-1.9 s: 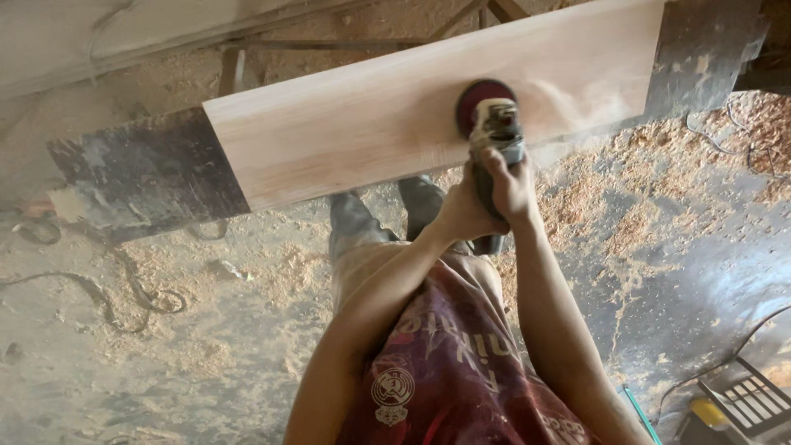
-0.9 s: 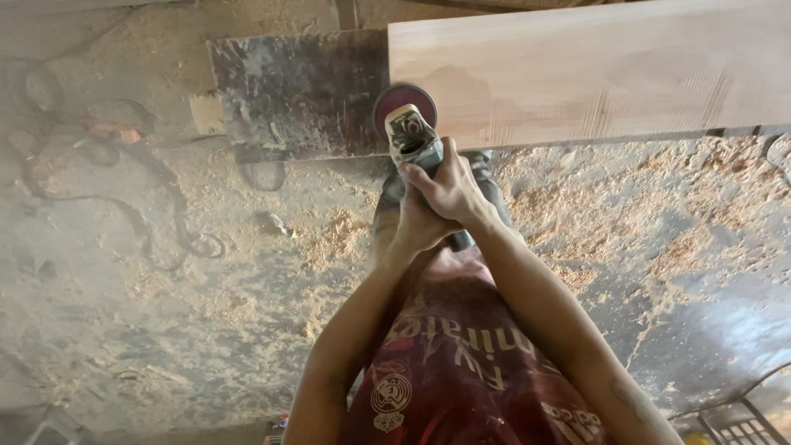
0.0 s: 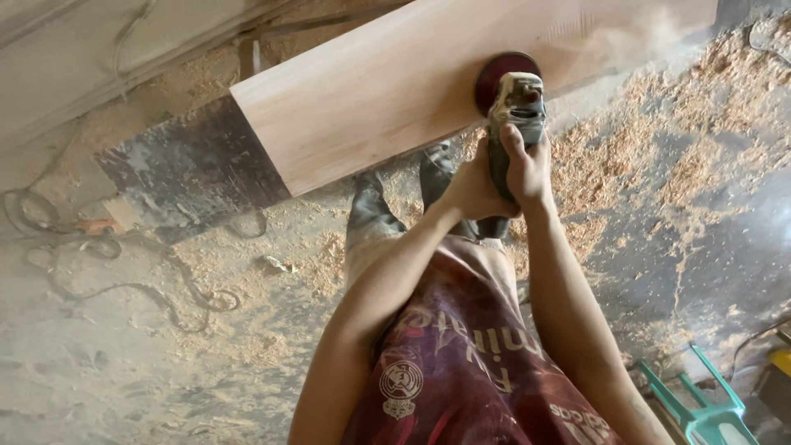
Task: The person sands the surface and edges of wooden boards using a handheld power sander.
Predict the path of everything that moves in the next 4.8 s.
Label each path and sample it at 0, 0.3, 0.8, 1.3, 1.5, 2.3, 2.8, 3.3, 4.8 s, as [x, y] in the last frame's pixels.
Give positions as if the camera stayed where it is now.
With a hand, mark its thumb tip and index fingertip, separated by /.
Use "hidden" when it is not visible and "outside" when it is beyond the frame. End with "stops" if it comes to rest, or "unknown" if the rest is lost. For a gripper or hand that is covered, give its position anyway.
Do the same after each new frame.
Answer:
handheld power sander with maroon disc: [515, 120] [434, 152] [296, 203] [388, 178] [432, 163] [326, 185] [410, 170] [521, 135] [518, 125]
left hand: [516, 212]/[489, 141] [460, 230]/[430, 166] [363, 240]/[343, 204] [437, 240]/[409, 192] [471, 236]/[448, 182] [391, 238]/[363, 198] [461, 235]/[435, 188] [548, 211]/[519, 156] [544, 204]/[509, 136]
right hand: [504, 132]/[502, 124] [422, 170]/[437, 147] [294, 221]/[321, 190] [372, 200]/[398, 168] [423, 183]/[444, 162] [323, 206]/[348, 176] [404, 193]/[428, 158] [520, 153]/[531, 136] [512, 140]/[529, 114]

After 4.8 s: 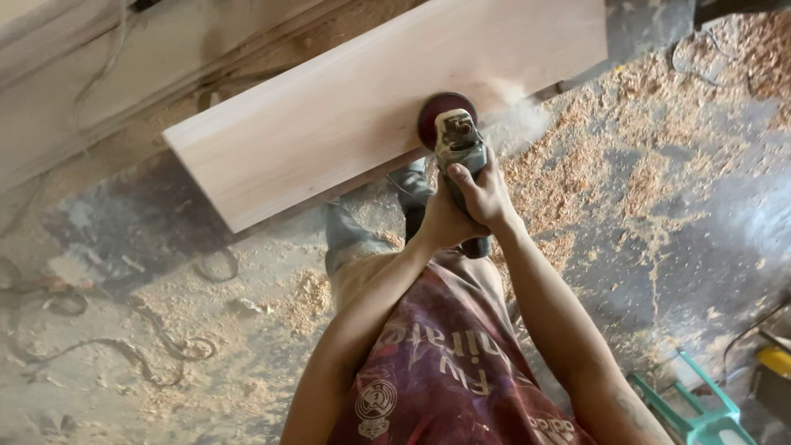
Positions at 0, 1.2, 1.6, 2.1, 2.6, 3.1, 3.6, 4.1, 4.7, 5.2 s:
handheld power sander with maroon disc: [460, 151] [392, 158] [516, 129] [558, 110] [459, 133] [585, 109] [482, 162] [565, 147] [492, 161] [573, 126]
left hand: [495, 223]/[455, 161] [446, 225]/[413, 172] [539, 205]/[506, 149] [564, 182]/[544, 131] [501, 189]/[490, 160] [580, 196]/[563, 130] [522, 223]/[510, 188] [583, 226]/[574, 171] [522, 212]/[519, 192] [586, 210]/[574, 149]
right hand: [452, 166]/[470, 139] [387, 181]/[409, 157] [510, 141]/[523, 126] [556, 124]/[561, 111] [459, 152]/[478, 137] [576, 118]/[585, 115] [489, 179]/[502, 160] [563, 163]/[575, 149] [496, 178]/[515, 154] [573, 141]/[574, 126]

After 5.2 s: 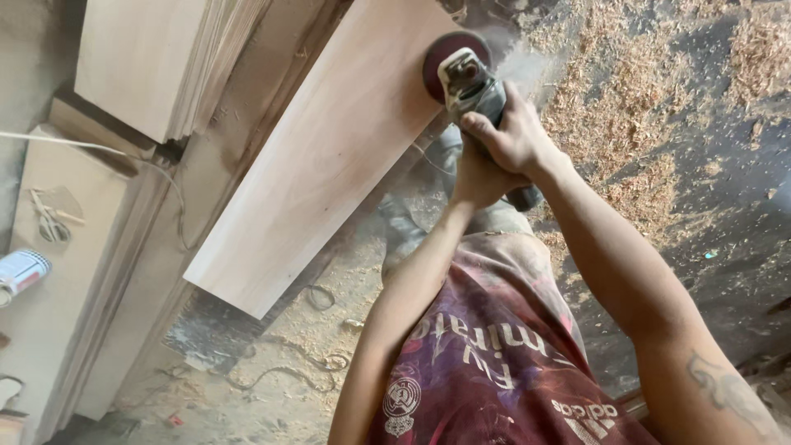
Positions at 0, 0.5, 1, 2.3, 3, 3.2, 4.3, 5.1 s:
handheld power sander with maroon disc: [475, 95] [445, 107] [494, 55] [566, 19] [337, 223] [299, 266] outside [695, 70]
pale smooth wooden board: [336, 151] [336, 151] [336, 151] [336, 151] [336, 151] [336, 151] [336, 151] [374, 50]
left hand: [538, 173]/[496, 113] [512, 170]/[471, 120] [529, 134]/[503, 88] [604, 111]/[549, 60] [402, 254]/[364, 224] [368, 267]/[333, 252] [673, 88]/[641, 16] [353, 60]/[312, 42]
right hand: [464, 122]/[485, 89] [438, 131]/[462, 97] [474, 85]/[503, 59] [566, 37]/[556, 24] [336, 248]/[344, 217] [299, 291]/[306, 254] outside [678, 72]/[683, 62]

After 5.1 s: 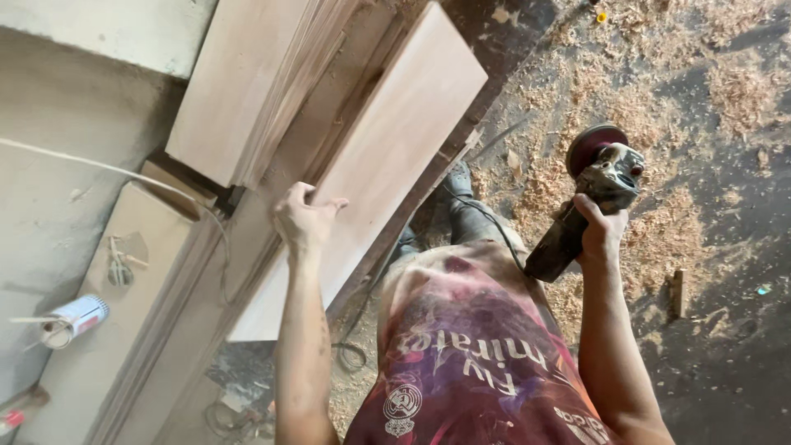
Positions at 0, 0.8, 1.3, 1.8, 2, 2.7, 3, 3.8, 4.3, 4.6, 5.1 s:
handheld power sander with maroon disc: [593, 198] [539, 171] [549, 155] [554, 127] [572, 134] [606, 178] [587, 186] [560, 217] [591, 233] [595, 227] [588, 243]
pale smooth wooden board: [367, 179] [368, 200] [345, 201] [274, 153] [294, 144] [175, 27] outside outside [177, 38] stops
left hand: [344, 201]/[315, 193] [326, 291]/[314, 273] [296, 280]/[289, 271] [251, 138]/[232, 164] [266, 136]/[245, 162] outside/[156, 30] outside [188, 35]/[170, 14] outside outside outside
right hand: [579, 201]/[587, 190] [524, 175]/[539, 158] [540, 155]/[543, 144] [544, 136]/[545, 121] [564, 139]/[560, 134] [568, 176]/[560, 179] [537, 187]/[532, 189] [553, 226]/[546, 218] [588, 235]/[577, 221] [591, 236]/[587, 219] [582, 246]/[577, 233]

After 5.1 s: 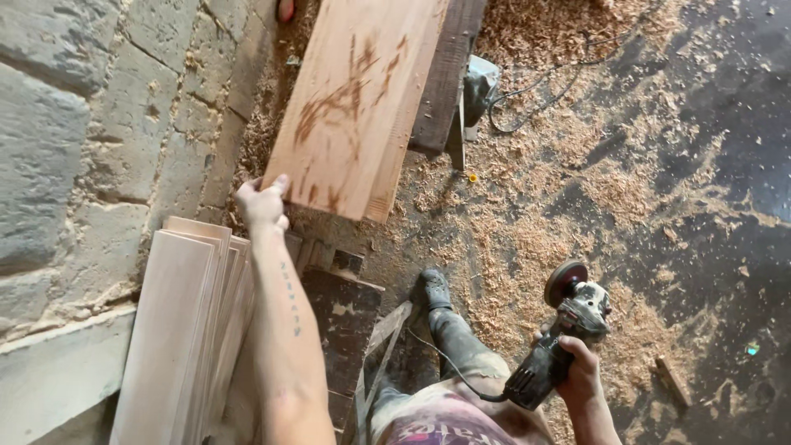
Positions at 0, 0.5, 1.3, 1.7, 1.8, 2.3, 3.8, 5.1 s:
handheld power sander with maroon disc: [569, 331] [551, 282] [449, 269] [473, 246] [471, 236] [418, 221] [290, 355] [293, 322]
wooden board with dark brown streaks: [358, 87] [330, 194] [265, 332] [251, 317] [258, 317] [278, 336] [296, 328] [296, 328]
left hand: [283, 175]/[271, 174] [300, 318]/[292, 310] [264, 400]/[219, 401] [288, 290]/[232, 292] [296, 289]/[242, 290] [341, 322]/[303, 301] [347, 397]/[310, 383] [353, 326]/[321, 322]
right hand: [563, 339]/[556, 322] [547, 293]/[537, 273] [444, 279]/[439, 252] [468, 257]/[462, 235] [467, 246]/[461, 228] [418, 232]/[409, 216] [289, 365]/[297, 344] [289, 351]/[294, 325]

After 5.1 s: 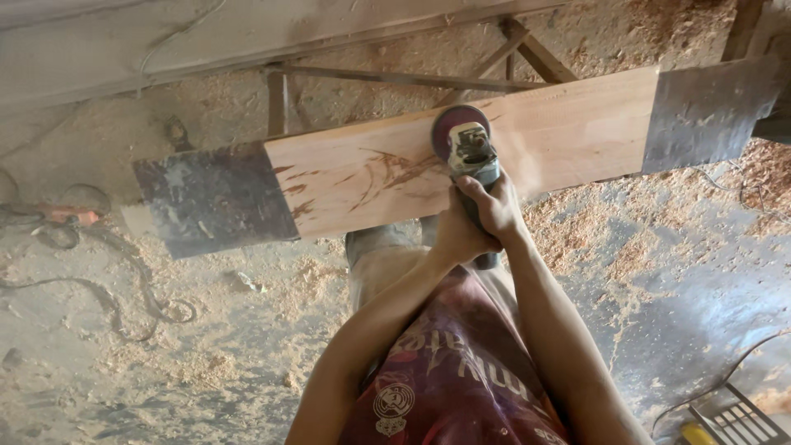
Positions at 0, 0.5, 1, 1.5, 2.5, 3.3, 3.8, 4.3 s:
handheld power sander with maroon disc: [473, 161] [542, 153] [381, 165] [283, 174] [429, 155] [547, 138] [384, 171] [293, 188]
left hand: [505, 242]/[465, 185] [528, 243]/[508, 180] [415, 244]/[379, 187] [351, 242]/[292, 186] [459, 239]/[420, 179] [530, 228]/[511, 160] [415, 253]/[377, 194] [351, 251]/[301, 200]
right hand: [464, 180]/[469, 160] [536, 166]/[526, 159] [370, 185]/[375, 171] [266, 199]/[284, 175] [418, 171]/[422, 158] [541, 142]/[534, 139] [374, 192]/[374, 181] [275, 216]/[292, 190]

